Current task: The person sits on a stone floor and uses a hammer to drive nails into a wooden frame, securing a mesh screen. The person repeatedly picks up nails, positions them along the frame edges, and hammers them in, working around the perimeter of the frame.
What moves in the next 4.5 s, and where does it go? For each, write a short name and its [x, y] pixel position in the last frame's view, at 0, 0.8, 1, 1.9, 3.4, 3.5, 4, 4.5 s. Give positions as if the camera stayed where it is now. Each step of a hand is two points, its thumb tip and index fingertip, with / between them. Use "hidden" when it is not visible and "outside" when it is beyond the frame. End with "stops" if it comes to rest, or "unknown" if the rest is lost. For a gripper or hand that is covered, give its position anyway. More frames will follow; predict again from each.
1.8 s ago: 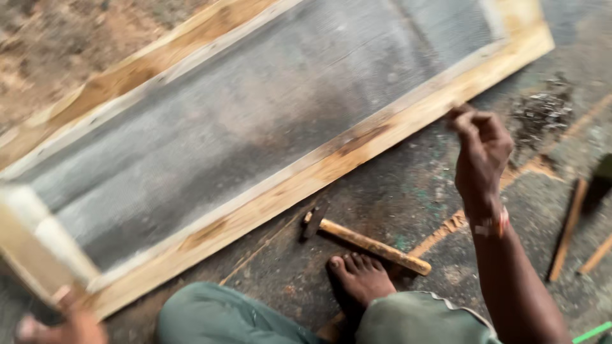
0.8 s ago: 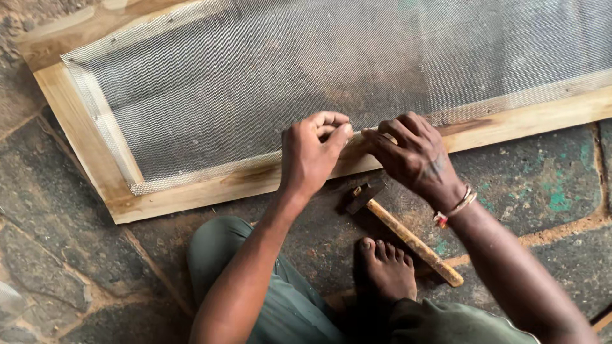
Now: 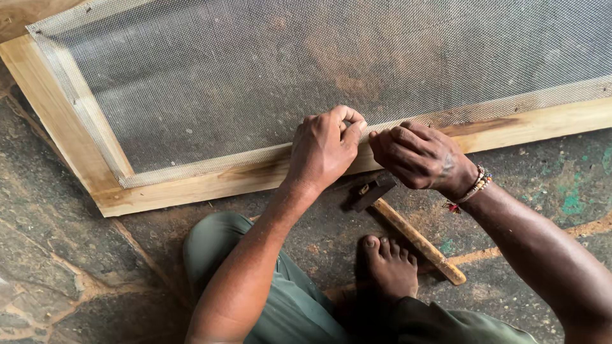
hammer with wooden handle: [408, 232] [408, 232] [408, 232] [408, 232] [431, 223] [439, 211] [426, 185] [427, 179]
left hand: [362, 122]/[359, 122] [363, 133]/[359, 134] [366, 135]/[360, 135] [364, 136]/[359, 133] [367, 137]/[362, 132] [366, 139]/[362, 132] [366, 142]/[360, 133] [363, 142]/[359, 137]
right hand: [383, 154]/[376, 147] [381, 150]/[375, 148] [381, 149]/[375, 148] [379, 152]/[370, 146] [425, 238]/[442, 219] [434, 230]/[458, 208] [421, 197]/[430, 178] [422, 194]/[436, 173]

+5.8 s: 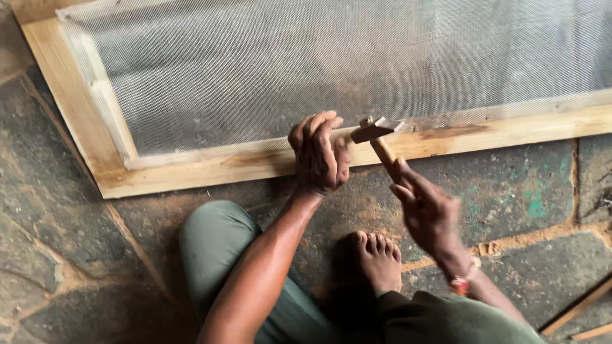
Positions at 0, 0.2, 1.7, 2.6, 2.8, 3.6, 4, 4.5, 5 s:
hammer with wooden handle: [399, 174] [423, 166] [411, 183] [410, 223] stops
left hand: [341, 139]/[335, 119] [342, 141]/[335, 119] [337, 135]/[330, 115] [333, 110]/[301, 94] [335, 107]/[301, 93] [333, 108]/[298, 95] [330, 108]/[298, 95] stops
right hand: [403, 182]/[408, 163] [412, 180]/[414, 162] [405, 187]/[403, 171] outside outside outside outside outside outside

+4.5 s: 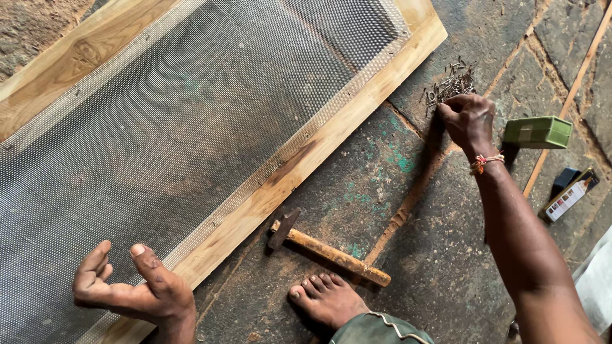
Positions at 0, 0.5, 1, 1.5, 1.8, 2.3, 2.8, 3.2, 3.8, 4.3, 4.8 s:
small metal nail: hidden [439, 106] [432, 120] [275, 269] [247, 302] [144, 284] [154, 265] [155, 265] [153, 262] [156, 262] [161, 266]
left hand: [140, 247]/[104, 251] [139, 245]/[104, 252] [155, 246]/[122, 247] [265, 290]/[259, 276] [237, 317]/[238, 300] [145, 292]/[146, 283] [148, 266]/[149, 263] [150, 264]/[149, 263] [150, 261]/[151, 263] [154, 261]/[155, 265] [159, 269]/[155, 272]
right hand: [446, 101]/[446, 101] [438, 109]/[446, 110] [439, 117]/[443, 122] [295, 272]/[291, 264] [264, 299]/[262, 285] [186, 276]/[166, 264] [197, 258]/[180, 266] [202, 261]/[188, 266] [193, 262]/[183, 267] [195, 262]/[184, 267] [204, 260]/[190, 263]

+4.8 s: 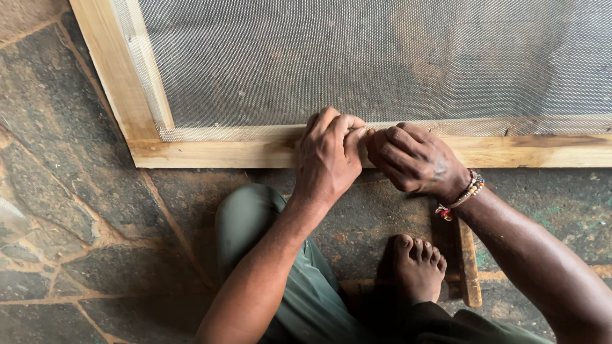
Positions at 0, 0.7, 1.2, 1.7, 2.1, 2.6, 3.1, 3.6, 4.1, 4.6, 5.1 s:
hammer with wooden handle: [466, 245] [466, 245] [466, 245] [466, 233] [480, 232] [430, 182] [435, 179] [425, 178] [423, 176] [421, 176] [439, 159]
small metal nail: [366, 129] [367, 127] [366, 129] [365, 133] [365, 133] [364, 130] [381, 105] stops
left hand: [360, 129]/[356, 129] [361, 126]/[356, 127] [362, 131]/[360, 127] [361, 136]/[359, 132] [359, 136]/[359, 133] [356, 135]/[354, 134] [331, 121]/[324, 100] [317, 97]/[290, 68] stops
right hand: [382, 153]/[373, 146] [381, 158]/[373, 147] [382, 166]/[374, 153] [454, 242]/[472, 236] [461, 241]/[490, 218] [427, 192]/[435, 177] [427, 188]/[443, 173] [415, 189]/[421, 176] [422, 191]/[419, 176] [417, 192]/[416, 174] [434, 168]/[436, 156]

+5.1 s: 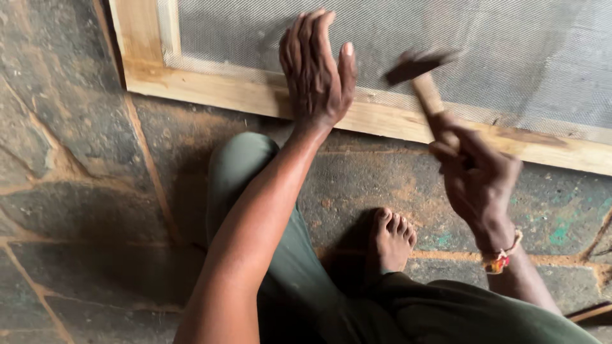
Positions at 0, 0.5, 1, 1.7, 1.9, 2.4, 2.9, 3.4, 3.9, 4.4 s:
hammer with wooden handle: [444, 129] [443, 141] [434, 150] [424, 204] [429, 208] stops
wooden frame with mesh screen: [497, 27] [497, 27] [497, 27] [471, 43] [483, 40] [517, 30] [550, 20] [566, 42] stops
small metal nail: hidden hidden hidden hidden hidden hidden outside [484, 177] [414, 104] [411, 88]
left hand: [348, 45]/[329, 13] [346, 45]/[329, 14] [347, 46]/[330, 14] outside unknown
right hand: [443, 132]/[446, 122] [434, 146]/[441, 136] [430, 157]/[436, 146] [441, 217]/[448, 206] [479, 215]/[488, 205] outside outside [494, 182]/[491, 177] [436, 133]/[448, 118] [445, 109]/[432, 93]

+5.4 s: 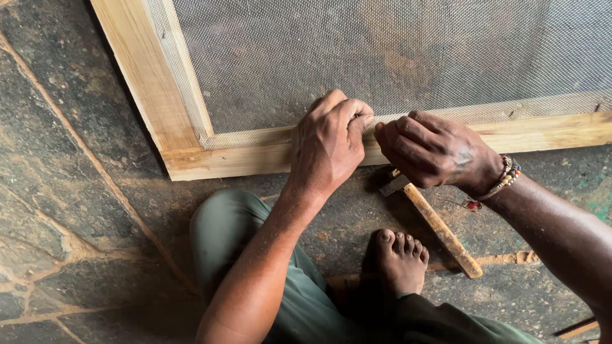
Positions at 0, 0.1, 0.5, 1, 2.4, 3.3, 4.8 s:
hammer with wooden handle: [433, 221] [433, 221] [433, 221] [433, 221] [467, 226] [436, 180] [444, 183]
small metal nail: [373, 118] [374, 118] [374, 125] [372, 124] [370, 131] [367, 131] hidden
left hand: [366, 115]/[364, 119] [366, 117]/[364, 121] [366, 127]/[362, 124] [369, 124]/[362, 123] [366, 135]/[359, 130] [361, 138]/[356, 128] [319, 98]/[281, 63]
right hand: [393, 133]/[380, 131] [393, 133]/[378, 131] [385, 142]/[378, 139] [389, 145]/[379, 135] [453, 244]/[484, 223] [428, 194]/[430, 181] [426, 197]/[436, 177]

